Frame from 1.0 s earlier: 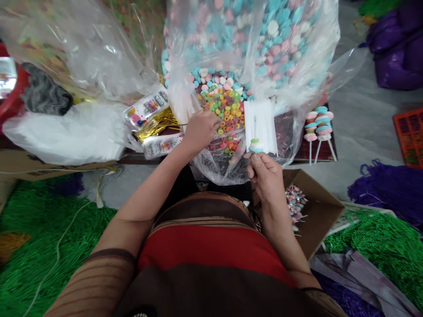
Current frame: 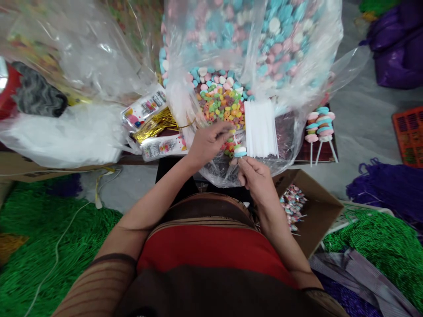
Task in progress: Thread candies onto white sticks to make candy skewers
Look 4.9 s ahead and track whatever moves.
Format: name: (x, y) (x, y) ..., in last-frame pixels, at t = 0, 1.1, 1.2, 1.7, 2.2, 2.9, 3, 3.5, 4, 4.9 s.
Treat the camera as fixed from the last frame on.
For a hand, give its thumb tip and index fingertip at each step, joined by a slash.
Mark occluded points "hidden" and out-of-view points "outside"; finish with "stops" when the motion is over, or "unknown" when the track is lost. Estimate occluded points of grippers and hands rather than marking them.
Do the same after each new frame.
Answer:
white stick with stacked candies: (240, 151) (239, 148) (241, 147) (257, 115) (257, 122) (250, 123) (248, 122) (250, 121) (239, 155) (242, 153)
pink round marshmallow: hidden hidden hidden (232, 116) (230, 130) (232, 134) (232, 133) (230, 134) (226, 128) (238, 148)
yellow-green gummy ring: (233, 132) (238, 142) (240, 142) (258, 107) (259, 111) (250, 113) (248, 112) (250, 112) (235, 149) hidden
left hand: (234, 135)/(235, 131) (219, 88)/(222, 84) (219, 87)/(221, 83) (232, 120)/(226, 120) (232, 132)/(226, 133) (237, 134)/(230, 137) (236, 134)/(230, 137) (239, 136)/(231, 137) (232, 129)/(231, 132) (237, 149)/(246, 144)
right hand: (237, 156)/(231, 166) (238, 152)/(229, 160) (239, 151)/(231, 160) (243, 125)/(241, 129) (238, 131)/(245, 137) (239, 132)/(239, 130) (236, 132)/(236, 130) (244, 130)/(238, 135) (241, 167)/(230, 168) (237, 160)/(236, 172)

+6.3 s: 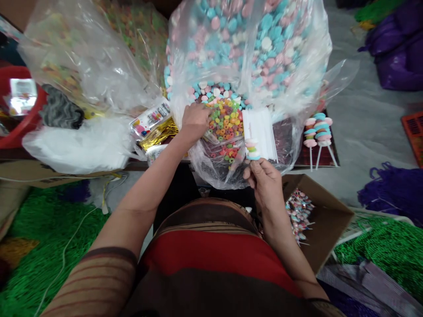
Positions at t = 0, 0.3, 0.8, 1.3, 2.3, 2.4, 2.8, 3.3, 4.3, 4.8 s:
white stick with stacked candies: (252, 151) (250, 151) (243, 151) (235, 152) (233, 154) (233, 154) (232, 154) (259, 149) (241, 154) (236, 154)
pink round marshmallow: (251, 144) (248, 144) (241, 143) (232, 143) (229, 145) (230, 145) (229, 145) (258, 140) (238, 146) (234, 146)
green gummy ring: hidden hidden (209, 109) (221, 126) (221, 125) (221, 125) (220, 129) (258, 128) hidden hidden
orange gummy ring: hidden hidden hidden hidden hidden hidden hidden hidden (218, 121) (228, 136)
left hand: (208, 119)/(211, 118) (208, 121)/(211, 119) (206, 116)/(209, 111) (216, 131)/(224, 124) (223, 125)/(219, 124) (225, 128)/(221, 126) (220, 126)/(220, 127) (233, 155)/(228, 152) (219, 120)/(216, 123) (229, 131)/(227, 133)
right hand: (250, 159)/(245, 164) (249, 158)/(245, 167) (243, 159)/(240, 168) (235, 160)/(233, 170) (235, 161)/(228, 169) (235, 161)/(228, 169) (234, 162)/(229, 169) (258, 157)/(251, 164) (243, 162)/(236, 169) (236, 161)/(230, 168)

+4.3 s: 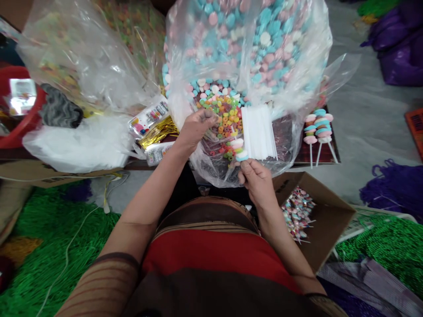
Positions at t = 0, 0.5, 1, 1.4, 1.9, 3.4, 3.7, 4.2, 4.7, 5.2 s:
white stick with stacked candies: (239, 151) (234, 151) (245, 143) (243, 146) (241, 147) (228, 154) (231, 155) (229, 156) (228, 153) (230, 145)
pink round marshmallow: (237, 144) (232, 143) (245, 137) (243, 141) (239, 143) (225, 149) (228, 150) (227, 151) (226, 148) (228, 141)
pale pink round marshmallow: hidden hidden hidden hidden hidden (215, 128) (217, 134) (219, 135) (224, 136) (220, 129)
orange gummy ring: (217, 119) (226, 133) (247, 131) (242, 136) (238, 137) (223, 143) (226, 145) (225, 145) (225, 141) (225, 136)
left hand: (217, 118)/(215, 120) (228, 128)/(225, 130) (224, 115)/(231, 117) (201, 93)/(199, 97) (206, 94)/(206, 92) (220, 131)/(217, 124) (223, 138)/(219, 128) (223, 136)/(224, 130) (224, 136)/(229, 130) (215, 125)/(222, 119)
right hand: (241, 159)/(235, 167) (234, 158)/(229, 165) (238, 152)/(235, 160) (239, 155)/(236, 168) (238, 156)/(234, 167) (229, 164)/(225, 172) (234, 165)/(236, 178) (234, 166)/(241, 180) (228, 162)/(223, 170) (230, 157)/(230, 158)

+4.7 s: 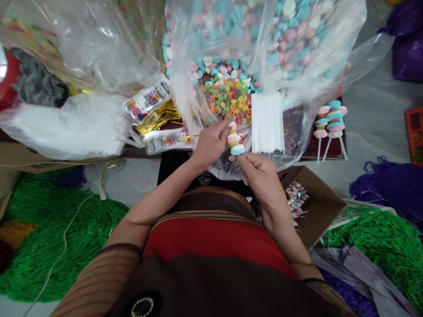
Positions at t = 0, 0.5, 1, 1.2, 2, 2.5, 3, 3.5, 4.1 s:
white stick with stacked candies: (235, 144) (237, 135) (234, 139) (230, 144) (321, 117) (315, 116) stops
white skewer stick: hidden hidden hidden hidden hidden hidden (287, 118) (248, 128) (239, 149)
pink round marshmallow: (234, 138) (235, 131) (232, 136) (230, 140) (320, 112) (315, 113) stops
pale pink round marshmallow: (231, 125) (229, 117) (226, 121) (228, 124) (323, 98) (319, 101) stops
left hand: (230, 125)/(236, 119) (223, 112)/(230, 106) (226, 112)/(237, 117) (225, 116)/(239, 120) (228, 115)/(230, 110) (227, 125)/(227, 122) (226, 127)/(227, 125) (241, 120)/(242, 112) (241, 130)/(233, 136)
right hand: (235, 154)/(228, 162) (237, 148)/(236, 149) (237, 150)/(232, 158) (233, 150)/(227, 162) (320, 130)/(305, 133) (290, 127)/(284, 121) (287, 118)/(280, 119) (251, 143)/(248, 143) (238, 152)/(230, 151)

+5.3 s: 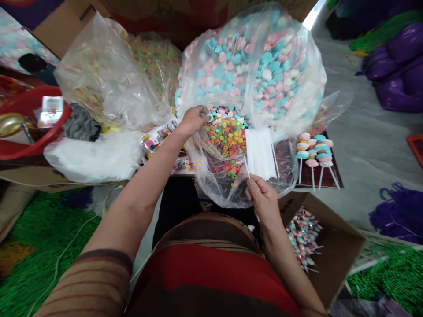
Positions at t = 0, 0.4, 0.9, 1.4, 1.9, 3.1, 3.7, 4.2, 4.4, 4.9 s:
white skewer stick: (248, 172) (249, 173) (246, 173) (238, 168) (246, 166) (236, 175) (236, 178) (242, 173) (251, 175) (258, 173)
blue and pink marshmallow: hidden hidden hidden (219, 134) (236, 159) (229, 157) (234, 163) (243, 173) (251, 174) (258, 172)
left hand: (208, 120)/(209, 116) (213, 120)/(214, 122) (212, 126)/(215, 124) (221, 131)/(218, 130) (238, 150)/(232, 148) (226, 156)/(231, 154) (229, 166)/(233, 158) (232, 165)/(241, 158) (227, 144)/(228, 144) (223, 151)/(223, 151)
right hand: (247, 178)/(240, 177) (248, 179)/(240, 178) (245, 180)/(238, 178) (238, 176)/(230, 174) (232, 165)/(234, 161) (236, 185)/(226, 178) (233, 185)/(226, 180) (239, 177)/(238, 188) (247, 178)/(242, 184) (254, 178)/(248, 183)

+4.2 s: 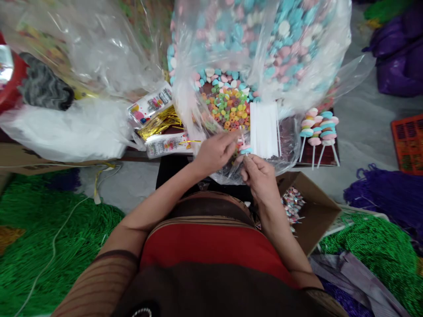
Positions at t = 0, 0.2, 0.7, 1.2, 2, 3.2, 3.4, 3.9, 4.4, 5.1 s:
white skewer stick: (245, 151) (254, 152) (261, 150) (244, 150) (241, 154) (241, 151) (241, 150) (247, 148) (251, 146) (247, 143)
blue and pink marshmallow: (246, 151) (254, 151) (261, 149) (245, 150) (241, 154) (241, 152) (242, 151) (247, 149) (252, 148) (247, 144)
orange-red gummy ring: hidden hidden (224, 123) (234, 127) (235, 137) (238, 137) (240, 138) (246, 141) (250, 142) (246, 136)
left hand: (234, 142)/(244, 135) (228, 119)/(229, 120) (223, 127)/(223, 127) (234, 128)/(231, 126) (229, 141)/(233, 140) (239, 126)/(232, 130) (249, 132)/(235, 139) (234, 98)/(234, 105) (196, 77)/(201, 73) (217, 90)/(216, 88)
right hand: (242, 154)/(239, 166) (251, 155)/(244, 162) (257, 155)/(249, 161) (242, 156)/(232, 160) (240, 158)/(232, 164) (239, 158)/(231, 164) (239, 157)/(231, 164) (244, 152)/(239, 163) (249, 153)/(241, 164) (244, 150)/(234, 155)

